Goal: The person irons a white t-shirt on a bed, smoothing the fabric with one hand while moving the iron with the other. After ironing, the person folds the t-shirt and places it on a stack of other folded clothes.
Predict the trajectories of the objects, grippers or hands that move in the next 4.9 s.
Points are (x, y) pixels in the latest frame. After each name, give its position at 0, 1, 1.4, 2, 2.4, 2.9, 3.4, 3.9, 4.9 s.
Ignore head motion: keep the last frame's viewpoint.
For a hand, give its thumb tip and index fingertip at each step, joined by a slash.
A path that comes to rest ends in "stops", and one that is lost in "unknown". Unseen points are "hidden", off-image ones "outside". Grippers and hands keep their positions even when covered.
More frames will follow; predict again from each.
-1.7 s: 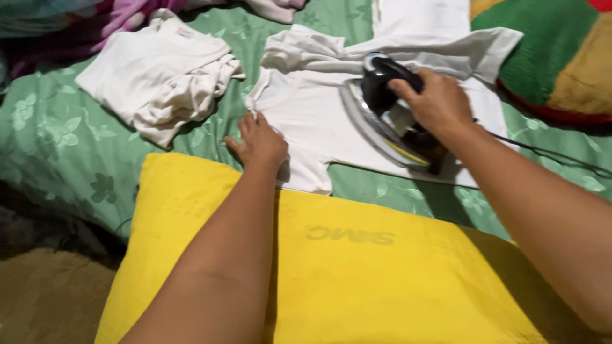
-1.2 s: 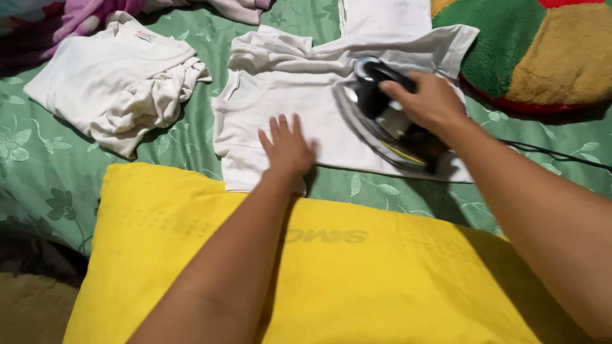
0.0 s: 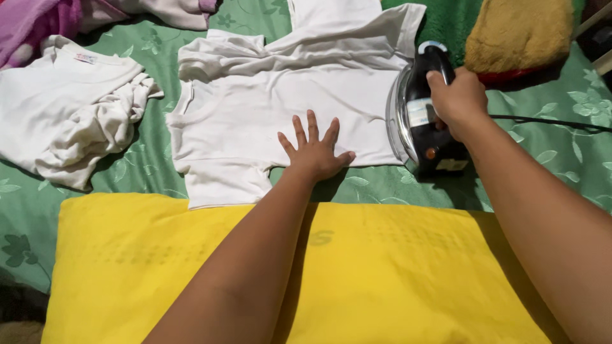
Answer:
black and chrome iron: (427, 115) (339, 124) (323, 118) (328, 113) (297, 130) (260, 133) (263, 143) (229, 143) (236, 158)
white t-shirt: (296, 107) (296, 107) (296, 107) (279, 105) (297, 98) stops
left hand: (353, 157)/(334, 121) (283, 153)/(266, 131) (226, 140)/(219, 107) (240, 89)/(234, 73) (219, 145)/(198, 145) (201, 146)/(187, 145) (193, 160)/(173, 142) (192, 158)/(154, 136) (170, 151)/(152, 139)
right hand: (431, 75)/(446, 85) (322, 89)/(345, 104) (307, 86)/(329, 102) (320, 81)/(337, 99) (286, 92)/(302, 111) (237, 102)/(259, 114) (241, 112)/(261, 127) (201, 112)/(229, 125) (210, 135)/(241, 139)

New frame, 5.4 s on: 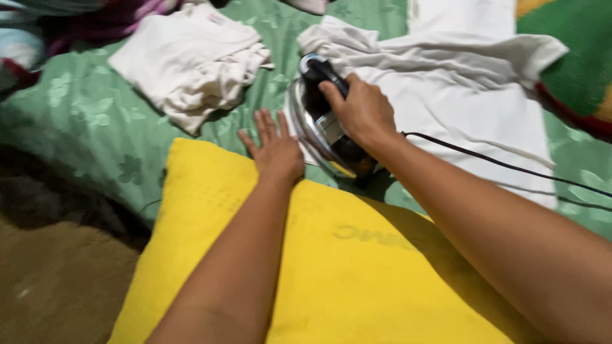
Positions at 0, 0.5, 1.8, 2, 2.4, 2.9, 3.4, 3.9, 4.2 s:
black and chrome iron: (331, 120) (338, 134) (515, 155) (535, 164) (481, 153) (385, 122) (361, 110) (329, 103) (328, 114)
white t-shirt: (426, 105) (426, 105) (407, 118) (399, 125) (388, 116) (382, 106) (392, 108) (410, 96) (397, 95)
left hand: (293, 138)/(277, 111) (281, 139)/(264, 112) (318, 173)/(327, 153) (307, 168)/(305, 162) (304, 137)/(297, 138) (274, 108)/(280, 95) (267, 120)/(265, 92) (265, 111)/(249, 94) (250, 118)/(236, 110)
right hand: (323, 86)/(345, 94) (329, 100)/(353, 106) (518, 115)/(531, 129) (542, 123)/(556, 140) (484, 115)/(496, 124) (379, 89)/(390, 98) (349, 76)/(362, 93) (314, 72)/(337, 79) (317, 88)/(335, 101)

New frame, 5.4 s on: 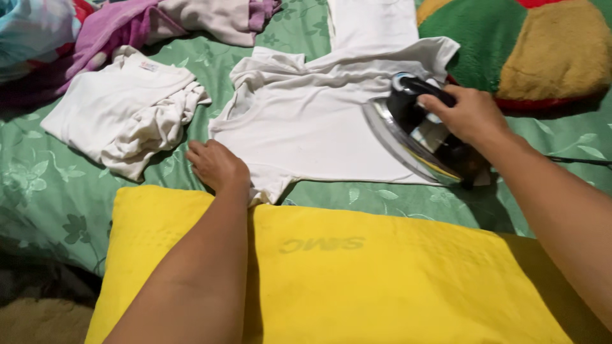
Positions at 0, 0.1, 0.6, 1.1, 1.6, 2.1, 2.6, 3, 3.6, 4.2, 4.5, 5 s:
black and chrome iron: (424, 131) (435, 128) (422, 117) (473, 130) (478, 122) (539, 95) (549, 78) (561, 88) stops
white t-shirt: (333, 119) (333, 119) (333, 119) (333, 119) (333, 119) (333, 119) (333, 119) (341, 121) (346, 116) (363, 158) (354, 148) (357, 144)
left hand: (219, 154)/(214, 148) (239, 138)/(225, 133) (360, 158)/(345, 128) (370, 164)/(353, 129) (375, 167)/(363, 130) (437, 142)/(430, 103) (410, 186)/(408, 138) (334, 172)/(343, 149) (260, 165)/(270, 160) (288, 186)/(277, 191) (314, 152)/(313, 145) (358, 120)/(356, 105)
right hand: (419, 101)/(438, 103) (435, 99)/(451, 103) (424, 82)/(443, 89) (484, 92)/(508, 104) (489, 81)/(505, 101) (571, 72)/(576, 95) (557, 85)/(611, 64) (446, 162)/(451, 127) (462, 166)/(453, 157) (449, 190)/(461, 199) (423, 154)/(420, 139) (417, 120)/(419, 102)

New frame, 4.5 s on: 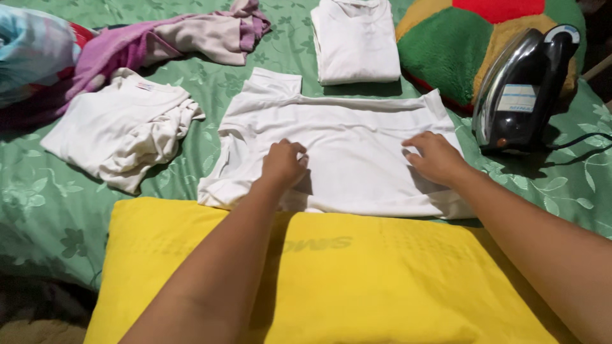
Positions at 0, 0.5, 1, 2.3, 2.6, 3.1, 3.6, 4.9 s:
black and chrome iron: (521, 92) (521, 92) (521, 92) (488, 94) (445, 123) (430, 108) (443, 127) (384, 125)
white t-shirt: (342, 155) (346, 152) (355, 155) (340, 150) stops
left hand: (305, 160)/(303, 154) (345, 129)/(344, 115) (366, 128)/(357, 104) (405, 136)/(398, 107) (377, 147)/(367, 122) (373, 156)/(354, 128) (372, 159)/(354, 131) (321, 153)/(302, 134)
right hand: (407, 158)/(404, 144) (401, 127)/(402, 111) (425, 124)/(434, 106) (502, 96)/(525, 76) (459, 109)/(470, 76) (435, 83)/(441, 55) (452, 102)/(462, 72) (381, 100)/(378, 72)

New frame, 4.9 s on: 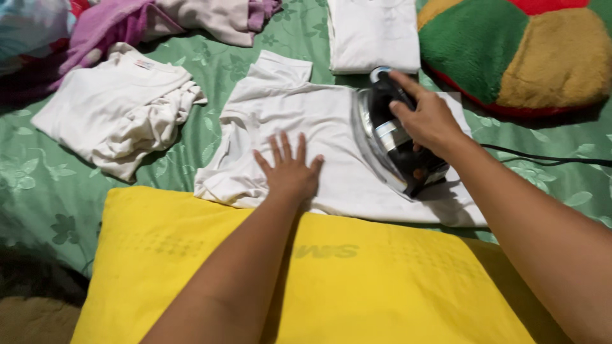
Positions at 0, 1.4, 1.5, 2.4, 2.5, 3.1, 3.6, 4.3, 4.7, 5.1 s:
black and chrome iron: (394, 134) (346, 117) (331, 114) (320, 112) (307, 110) (263, 112) (265, 127) (275, 120) (258, 114) (292, 109)
white t-shirt: (339, 151) (322, 162) (324, 160) (322, 159) (322, 159) (322, 160) (325, 155) stops
left hand: (320, 158)/(300, 134) (255, 144)/(234, 121) (258, 144)/(240, 122) (255, 143)/(238, 122) (257, 143)/(243, 122) (225, 139)/(227, 125) (235, 148)/(207, 129) (235, 149)/(214, 130) (234, 153)/(228, 125) (251, 148)/(236, 128)
right hand: (393, 106)/(392, 72) (335, 87)/(348, 82) (318, 85)/(332, 80) (306, 87)/(322, 82) (289, 84)/(309, 79) (245, 85)/(265, 79) (245, 106)/(259, 97) (259, 94)/(277, 85) (255, 93)/(236, 65) (286, 87)/(269, 58)

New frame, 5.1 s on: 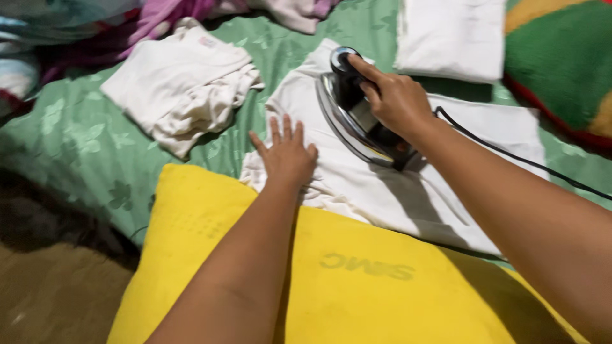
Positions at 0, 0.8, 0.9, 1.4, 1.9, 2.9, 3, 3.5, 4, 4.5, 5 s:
black and chrome iron: (364, 111) (466, 133) (464, 128) (543, 162) (541, 144) (448, 137) (436, 145) (415, 117) (414, 123) (372, 100) (359, 107)
left hand: (311, 145)/(297, 121) (403, 174)/(389, 140) (403, 179)/(389, 142) (400, 170)/(391, 135) (418, 178)/(406, 144) (379, 165)/(363, 138) (368, 161)/(351, 136) (332, 126)/(319, 106) (295, 121)/(292, 120) (303, 134)/(296, 109) (302, 138)/(296, 116)
right hand: (364, 87)/(352, 53) (473, 102)/(479, 68) (467, 93)/(474, 59) (566, 128)/(586, 93) (569, 107)/(585, 76) (447, 108)/(444, 76) (434, 115)/(430, 81) (411, 81)/(415, 50) (418, 85)/(423, 57) (373, 62)/(375, 32) (355, 76)/(348, 50)

